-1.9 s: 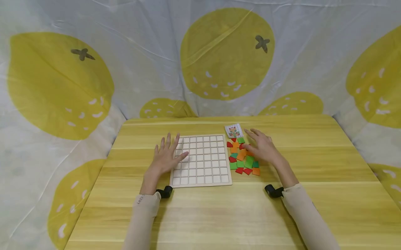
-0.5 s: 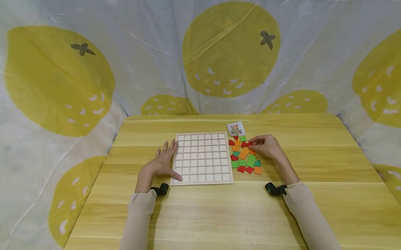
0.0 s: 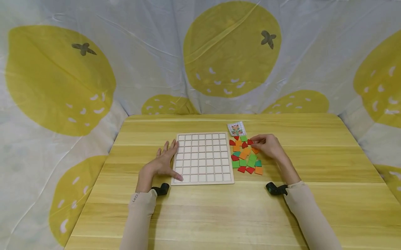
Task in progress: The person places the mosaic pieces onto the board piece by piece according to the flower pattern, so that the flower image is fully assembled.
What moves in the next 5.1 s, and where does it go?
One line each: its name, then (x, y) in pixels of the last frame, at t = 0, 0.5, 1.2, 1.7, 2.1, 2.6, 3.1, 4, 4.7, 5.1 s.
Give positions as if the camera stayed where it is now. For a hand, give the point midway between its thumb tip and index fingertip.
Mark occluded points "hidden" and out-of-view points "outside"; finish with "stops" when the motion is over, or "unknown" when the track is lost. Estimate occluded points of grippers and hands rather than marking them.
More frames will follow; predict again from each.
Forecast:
red quarter-circle tile: (250, 142) (251, 142) (252, 141) (238, 139) (213, 142) (211, 143) stops
right hand: (248, 143) (246, 142) (249, 142) (235, 140) (210, 143) (207, 143) (206, 143) (237, 140) (239, 138) (234, 137)

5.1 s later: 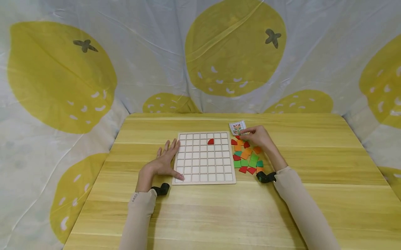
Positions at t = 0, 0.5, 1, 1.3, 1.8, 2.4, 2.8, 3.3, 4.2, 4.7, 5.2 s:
red triangle tile: (238, 138) (240, 136) (240, 138) (241, 138) (240, 138) (241, 138) (241, 137) (229, 136) (204, 141) stops
right hand: (236, 136) (237, 136) (237, 137) (239, 139) (239, 139) (237, 139) (238, 138) (226, 137) (201, 143) stops

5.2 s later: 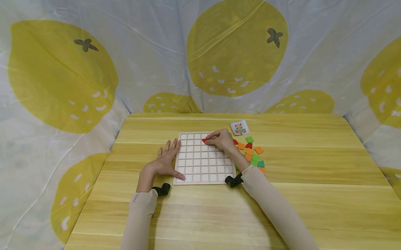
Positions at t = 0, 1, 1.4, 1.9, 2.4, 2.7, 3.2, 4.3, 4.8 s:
red quarter-circle tile: (236, 142) (236, 142) (236, 142) (234, 140) (236, 142) (236, 141) (236, 142) (229, 137) (203, 140)
right hand: (201, 141) (236, 138) (237, 141) (230, 141) (232, 142) (232, 143) (232, 142) (224, 139) (199, 143)

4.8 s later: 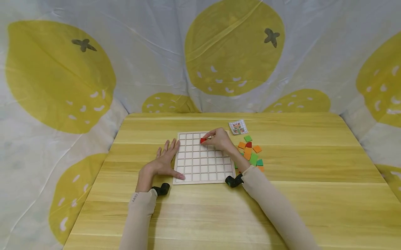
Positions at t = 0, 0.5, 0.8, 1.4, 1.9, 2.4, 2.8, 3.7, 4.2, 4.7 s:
orange square tile: (242, 145) (242, 145) (242, 145) (242, 145) (242, 145) (242, 145) (242, 145) (241, 145) (241, 143) (223, 145)
right hand: (198, 142) (193, 142) (194, 142) (193, 142) (192, 142) (207, 135) (234, 138) (238, 146) (238, 145) (219, 146)

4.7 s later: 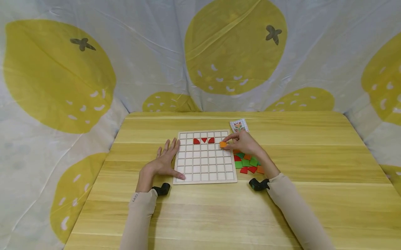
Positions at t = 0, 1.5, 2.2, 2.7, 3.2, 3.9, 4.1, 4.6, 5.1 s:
orange square tile: (224, 144) (212, 146) stops
orange square tile: (258, 149) (258, 149) (258, 149) (258, 149) (257, 147) (257, 146) (252, 146) (222, 144) (206, 146)
right hand: (220, 146) (208, 147) (240, 140) (257, 149) (255, 148) (254, 147) (249, 147) (218, 145) (202, 147)

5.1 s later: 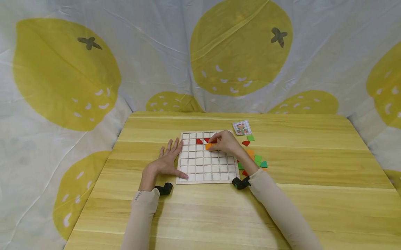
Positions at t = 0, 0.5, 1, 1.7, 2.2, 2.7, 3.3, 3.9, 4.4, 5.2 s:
orange square tile: (250, 152) (250, 152) (250, 152) (250, 152) (251, 151) (251, 148) (252, 147) (241, 145) (212, 146) (203, 147)
right hand: (204, 148) (204, 147) (203, 148) (230, 141) (245, 149) (248, 148) (250, 148) (237, 147) (208, 147) (199, 147)

